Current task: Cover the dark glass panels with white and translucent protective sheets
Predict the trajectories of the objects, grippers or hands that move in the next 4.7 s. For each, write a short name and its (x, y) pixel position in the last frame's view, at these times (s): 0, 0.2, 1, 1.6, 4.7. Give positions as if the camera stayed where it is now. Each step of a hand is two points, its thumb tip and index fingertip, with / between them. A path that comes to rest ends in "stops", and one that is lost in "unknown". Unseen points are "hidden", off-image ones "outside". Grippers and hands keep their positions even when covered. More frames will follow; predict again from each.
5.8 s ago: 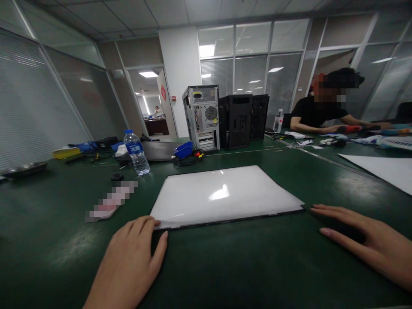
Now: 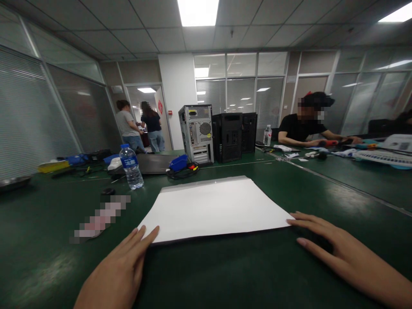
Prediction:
opaque white sheet: (212, 210) (213, 214) (214, 208) (212, 208) (229, 198)
left hand: (141, 251)/(155, 228) (135, 253)/(152, 224) (134, 254)/(160, 235) (207, 184)/(199, 180) (185, 223)/(188, 225)
right hand: (302, 244)/(290, 221) (305, 243)/(290, 219) (298, 216)/(284, 203) (233, 236)/(220, 218) (274, 185)/(275, 189)

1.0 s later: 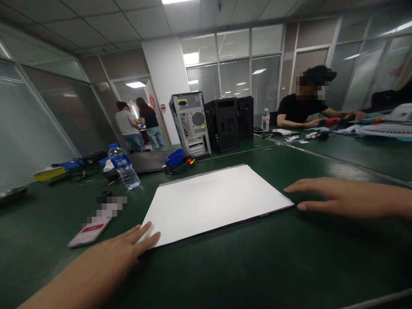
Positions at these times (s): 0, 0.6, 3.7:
opaque white sheet: (211, 202) (210, 202) (225, 190)
left hand: (129, 259)/(156, 235) (203, 177)/(195, 174) (175, 224)/(180, 226)
right hand: (299, 203)/(284, 190) (231, 230)/(217, 212) (273, 172)/(274, 176)

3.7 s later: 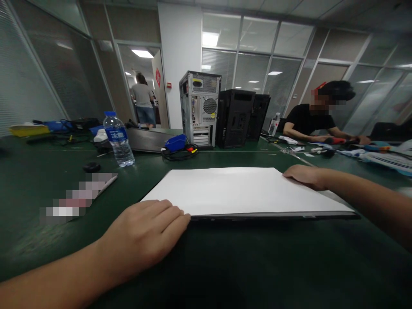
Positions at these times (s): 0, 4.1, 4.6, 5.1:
dark glass panel: (257, 216) hidden (234, 195) (167, 172)
opaque white sheet: (235, 191) (404, 180) stops
left hand: (182, 222)/(186, 224) (174, 180)/(177, 187) (186, 221)/(199, 196) (172, 208)/(181, 189)

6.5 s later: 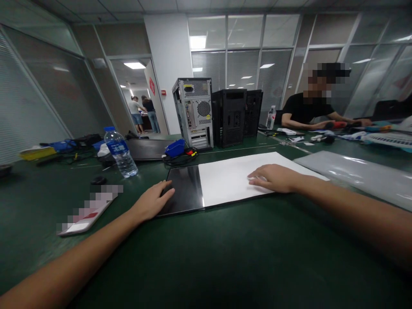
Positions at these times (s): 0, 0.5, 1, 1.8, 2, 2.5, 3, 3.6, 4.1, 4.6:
opaque white sheet: (257, 176) (226, 182) (221, 185) stops
glossy translucent sheet: (360, 173) (360, 173) (360, 173) (360, 173) (362, 185) (371, 187) (306, 184) (267, 179) (246, 185) (230, 185)
left hand: (174, 189)/(171, 182) (170, 189)/(171, 180) (165, 192)/(169, 184) (169, 192)/(170, 186) stops
right hand: (250, 182)/(248, 180) (253, 183)/(246, 178) (268, 171)/(267, 170) unknown

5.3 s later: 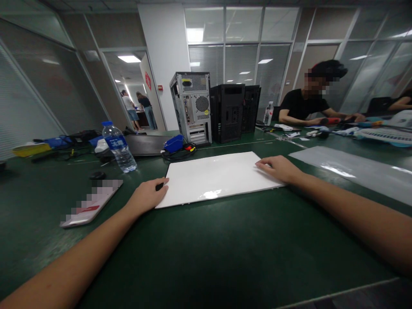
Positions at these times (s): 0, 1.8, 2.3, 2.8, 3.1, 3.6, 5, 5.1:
glossy translucent sheet: (219, 177) (203, 179) (203, 179) (203, 179) (203, 179) (203, 179) hidden hidden
glossy translucent sheet: (357, 169) (355, 171) (331, 168) (274, 168) (272, 169) (267, 172) (223, 179) (220, 179)
right hand: (258, 165)/(256, 166) (293, 160)/(295, 160) (274, 157)/(271, 148) (246, 183)/(236, 174) (248, 179)/(241, 175) (270, 162)/(277, 163) (257, 163)/(261, 164) (256, 164)/(259, 164)

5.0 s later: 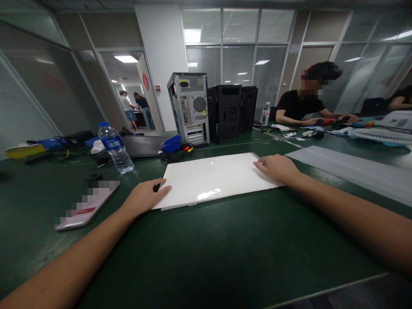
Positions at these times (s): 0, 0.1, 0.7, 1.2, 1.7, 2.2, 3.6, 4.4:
frosted translucent sheet: (354, 170) (354, 170) (354, 170) (351, 170) (325, 175) (272, 167) (265, 171) (221, 183)
right hand: (254, 163)/(258, 163) (253, 164)/(256, 164) (278, 158)/(280, 152) (290, 160)/(294, 160) (263, 160)/(261, 158) (245, 182)/(239, 181) (283, 158)/(290, 158) (263, 163)/(262, 161)

